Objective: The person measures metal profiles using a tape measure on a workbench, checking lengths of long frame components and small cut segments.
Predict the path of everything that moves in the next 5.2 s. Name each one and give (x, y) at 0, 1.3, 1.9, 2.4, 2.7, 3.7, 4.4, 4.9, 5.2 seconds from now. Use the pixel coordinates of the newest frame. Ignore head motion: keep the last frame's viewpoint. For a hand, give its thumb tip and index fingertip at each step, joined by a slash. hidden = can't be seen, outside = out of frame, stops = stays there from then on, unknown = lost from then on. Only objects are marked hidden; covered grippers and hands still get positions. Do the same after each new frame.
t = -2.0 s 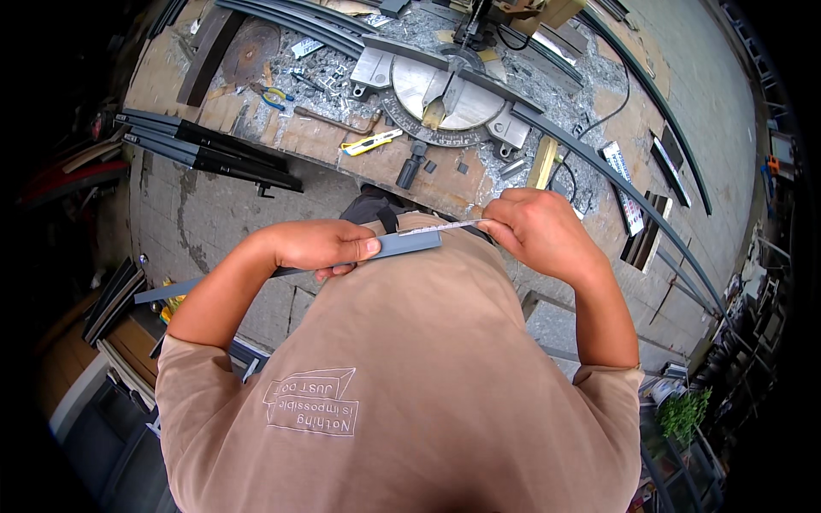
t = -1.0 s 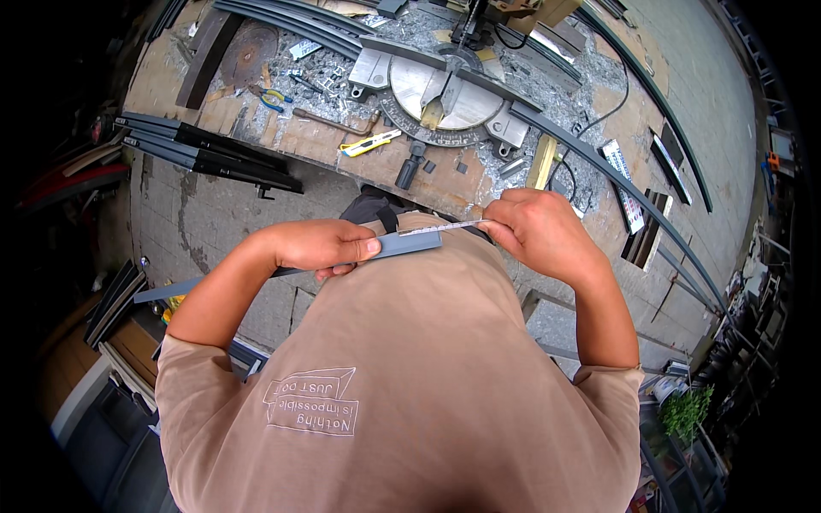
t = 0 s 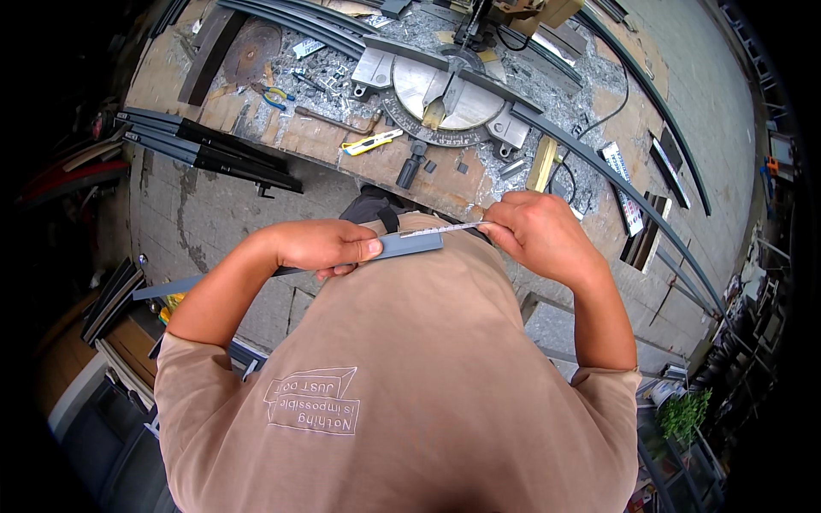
long gray metal profile: (290, 271) (289, 242) (331, 186) (219, 270) (124, 248) (214, 229) (294, 198) (311, 175) (305, 174)
yellow tape measure: (495, 226) hidden hidden hidden (494, 197) stops
left hand: (386, 246)/(354, 267) (374, 187)/(354, 208) (353, 196)/(327, 188) (269, 182)/(255, 179) (95, 178)/(94, 192) (89, 303)/(98, 310) (183, 240)/(185, 245) (195, 216)/(204, 213) (186, 214)/(196, 206)
right hand: (490, 231)/(501, 226) (476, 197)/(492, 187) (476, 191)/(491, 176) (488, 189)/(501, 179) (430, 190)/(435, 182) (290, 205)/(292, 194) (347, 177)/(348, 147) (433, 128)/(432, 136) (457, 129)/(456, 137)

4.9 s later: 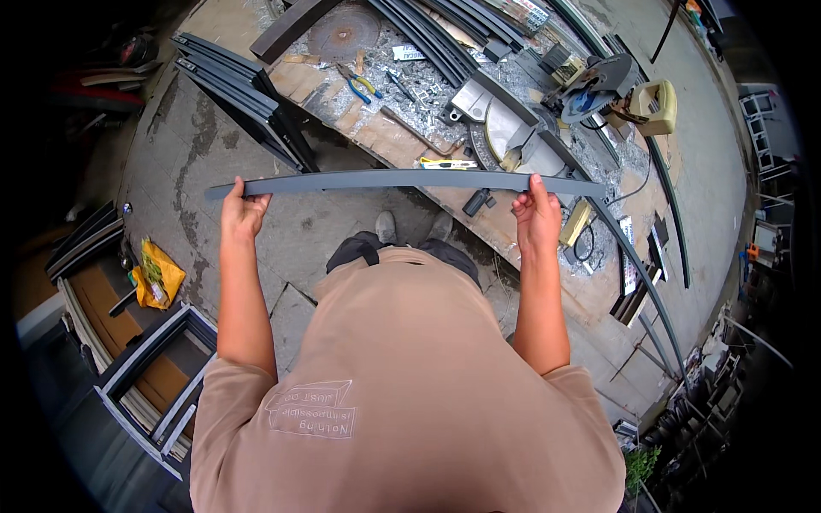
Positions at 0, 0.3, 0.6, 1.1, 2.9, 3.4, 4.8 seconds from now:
long gray metal profile: (404, 178) (407, 176) (409, 175) (427, 199) (410, 159) (448, 162) (467, 124)
left hand: (236, 178)/(246, 179) (235, 172)/(248, 167) (214, 177)/(227, 161) (230, 159)/(238, 172) (326, 121)/(326, 115) (370, 107)/(374, 107) (389, 70)/(401, 75)
right hand: (535, 176)/(530, 182) (549, 182)/(544, 188) (567, 193)/(561, 184) (580, 239)/(581, 208) (591, 236)/(584, 234) (579, 253)/(571, 253) (530, 160)/(522, 163)

